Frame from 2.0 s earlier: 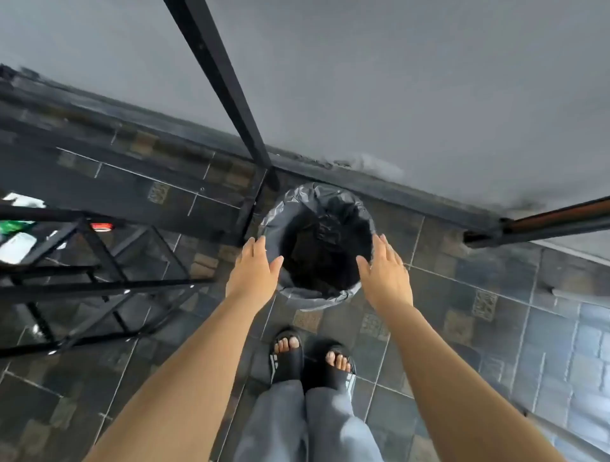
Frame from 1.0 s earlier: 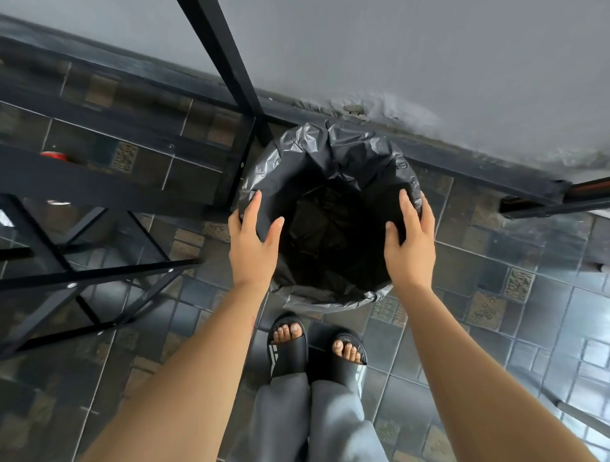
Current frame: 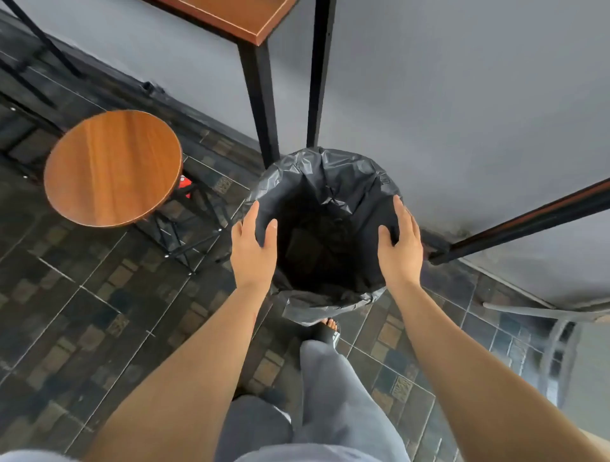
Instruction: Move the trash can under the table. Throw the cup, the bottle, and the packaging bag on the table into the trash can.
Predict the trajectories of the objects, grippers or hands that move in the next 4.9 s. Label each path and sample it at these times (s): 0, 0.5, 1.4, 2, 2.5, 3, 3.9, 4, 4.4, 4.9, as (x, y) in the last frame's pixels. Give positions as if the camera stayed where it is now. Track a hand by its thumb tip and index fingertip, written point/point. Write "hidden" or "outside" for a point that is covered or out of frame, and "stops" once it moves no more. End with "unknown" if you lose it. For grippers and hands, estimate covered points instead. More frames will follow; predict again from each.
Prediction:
trash can with black liner: (324, 233) (136, 334) outside outside outside outside outside outside (14, 31) (15, 29)
left hand: (271, 221)/(255, 203) (46, 341)/(23, 319) outside outside outside outside outside outside outside outside
right hand: (385, 227)/(400, 196) (200, 302)/(202, 268) outside outside outside (5, 56)/(6, 13) outside outside outside outside

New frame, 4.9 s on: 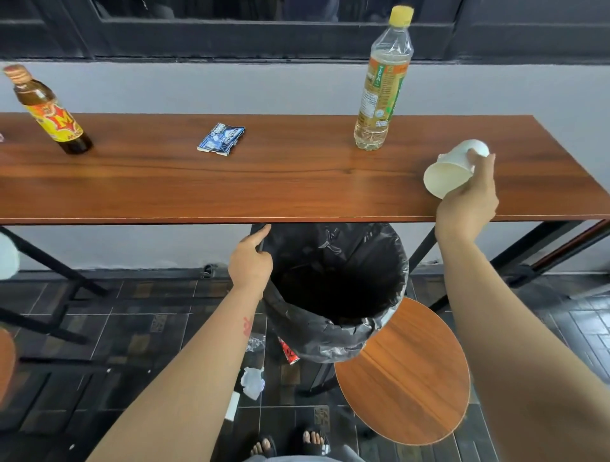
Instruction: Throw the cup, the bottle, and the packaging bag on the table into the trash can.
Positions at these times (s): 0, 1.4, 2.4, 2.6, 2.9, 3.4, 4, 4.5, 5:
trash can with black liner: (334, 286) (307, 308) (319, 285) (321, 284) (318, 281) (289, 308) (228, 369) (213, 343) (212, 307)
white paper cup with tag: (455, 170) (267, 307) stops
clear bottle with yellow cap: (384, 81) (384, 81) (385, 82) (386, 79) (378, 85) (334, 138) (261, 319) (248, 316) (224, 303)
left hand: (256, 256)/(266, 224) (228, 282)/(243, 244) (233, 266)/(249, 229) (236, 263)/(251, 228) (231, 264)/(246, 229) (200, 299)/(215, 258) (120, 358)/(143, 310) (107, 334)/(124, 291) (118, 303)/(135, 264)
right hand: (472, 197)/(473, 154) (326, 306)/(316, 266) (355, 139)/(397, 114) (359, 126)/(389, 111) (349, 133)/(376, 122) (295, 203)/(325, 184) (243, 390)/(268, 342) (221, 352)/(234, 316) (200, 181)/(212, 153)

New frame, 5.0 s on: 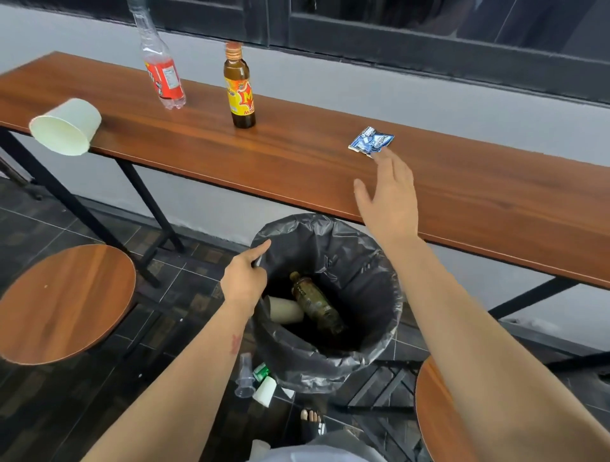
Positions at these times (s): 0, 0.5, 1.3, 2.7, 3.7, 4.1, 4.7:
trash can with black liner: (326, 300) (323, 281) (285, 287) (207, 257) (194, 240) (177, 250) (177, 249)
small blue packet: (371, 142) (370, 138) (286, 201) (167, 252) (167, 252) (167, 252) hidden
brown bottle with yellow label: (239, 88) (239, 88) (239, 88) (239, 88) (186, 110) (156, 225) (147, 272)
left hand: (248, 270)/(268, 239) (247, 258)/(264, 227) (207, 262)/(227, 227) (118, 239)/(140, 203) (111, 219)/(133, 188) (95, 230)/(121, 194) (94, 226)/(111, 193)
right hand: (361, 180)/(378, 156) (341, 154)/(353, 136) (306, 220)/(288, 201) (212, 126)/(237, 108) (171, 124)/(194, 113) (156, 250)/(178, 237) (141, 240)/(158, 213)

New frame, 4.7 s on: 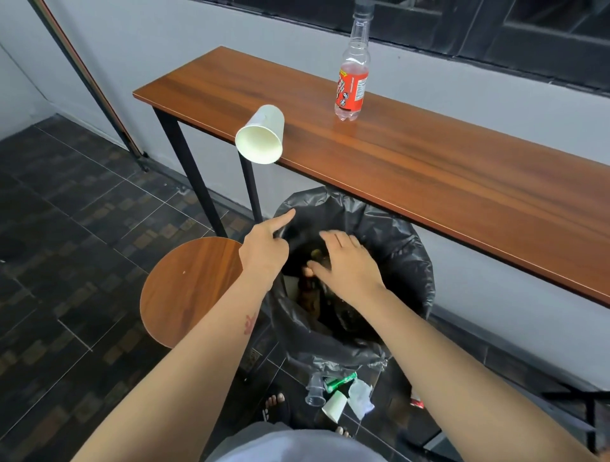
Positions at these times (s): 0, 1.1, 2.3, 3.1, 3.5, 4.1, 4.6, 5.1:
trash can with black liner: (348, 278) (330, 252) (345, 281) (335, 280) (304, 275) (281, 267) (276, 263) (265, 264)
clear bottle with red label: (353, 69) (356, 65) (343, 287) (268, 279) stops
wide white paper cup: (260, 135) (260, 135) (260, 135) (260, 135) (260, 135) (277, 135) (287, 231) (305, 264)
left hand: (272, 239)/(290, 208) (259, 215)/(282, 186) (265, 247)/(286, 211) (255, 240)/(275, 209) (225, 243)/(249, 209) (204, 238)/(222, 206) (212, 231)/(210, 202) (209, 226)/(201, 200)
right hand: (309, 259)/(322, 231) (334, 100)/(368, 78) (344, 317)/(355, 291) (319, 221)/(329, 209) (282, 164)/(299, 129) (294, 134)/(294, 110) (301, 220)/(285, 199) (315, 242)/(320, 214)

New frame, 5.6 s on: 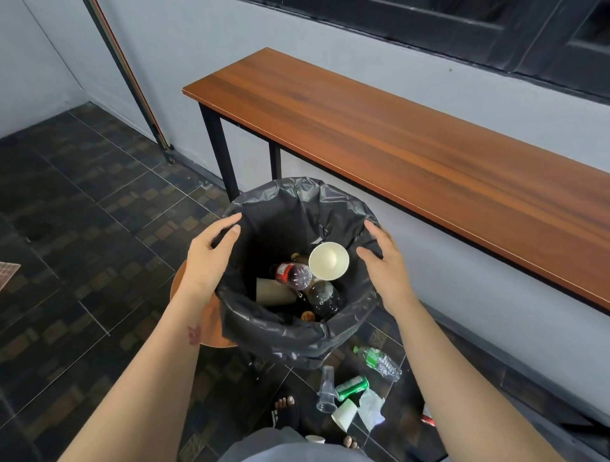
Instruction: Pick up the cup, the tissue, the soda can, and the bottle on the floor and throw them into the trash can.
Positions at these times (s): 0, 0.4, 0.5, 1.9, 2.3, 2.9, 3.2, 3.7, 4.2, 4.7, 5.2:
trash can with black liner: (300, 269) (312, 291) (322, 302) outside outside (255, 427) (256, 429) (249, 433) stops
crumpled white tissue: (371, 409) (371, 409) (371, 409) (371, 409) (371, 409) (371, 409) (371, 409) (371, 409) (371, 409) (368, 412) (359, 397)
left hand: (237, 227)/(240, 213) (257, 254)/(254, 234) (266, 269)/(263, 249) outside outside (222, 442)/(217, 434) (233, 437)/(220, 431) (325, 426)/(315, 407) (355, 427)/(347, 407) (352, 429)/(348, 410) (348, 425)/(335, 406)
right hand: (359, 246)/(366, 219) (377, 269)/(384, 241) (389, 280)/(394, 252) outside/(364, 459) (307, 453)/(305, 434) (284, 418)/(284, 401) (287, 422)/(287, 403) (337, 423)/(342, 405) (364, 418)/(371, 400) (373, 424)/(370, 412) (359, 411)/(359, 399)

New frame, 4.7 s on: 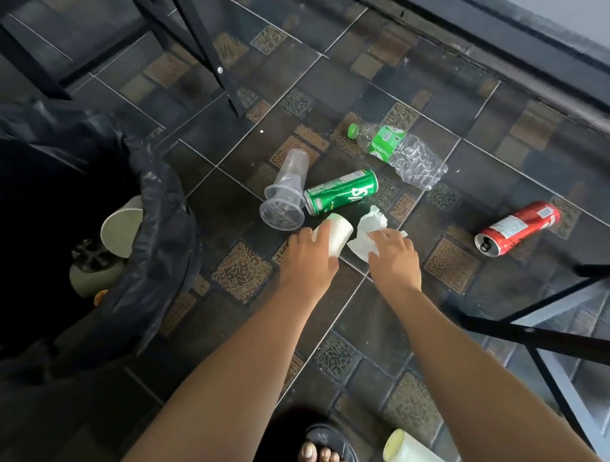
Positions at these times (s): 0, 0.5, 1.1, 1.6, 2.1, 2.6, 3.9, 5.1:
small white paper cup: (332, 234) (298, 172) outside (13, 209) (20, 220) hidden hidden hidden
crumpled white tissue: (370, 233) (351, 170) (45, 155) (77, 201) stops
clear plastic cup: (287, 190) (287, 190) (287, 190) (287, 190) (287, 190) (291, 170) outside outside
green soda can: (341, 191) (341, 191) (341, 191) (341, 191) (341, 191) (337, 196) (31, 117) (76, 176)
left hand: (332, 255)/(324, 220) (307, 202)/(267, 147) (12, 210)/outside outside (278, 179)/(255, 148) (312, 205)/(300, 170) (11, 195)/outside outside
right hand: (378, 252)/(373, 234) (349, 202)/(352, 175) (75, 190)/(45, 158) (76, 198)/(55, 152) (316, 199)/(322, 162) (350, 207)/(346, 164) (34, 152)/(71, 104) (114, 156)/(150, 122)

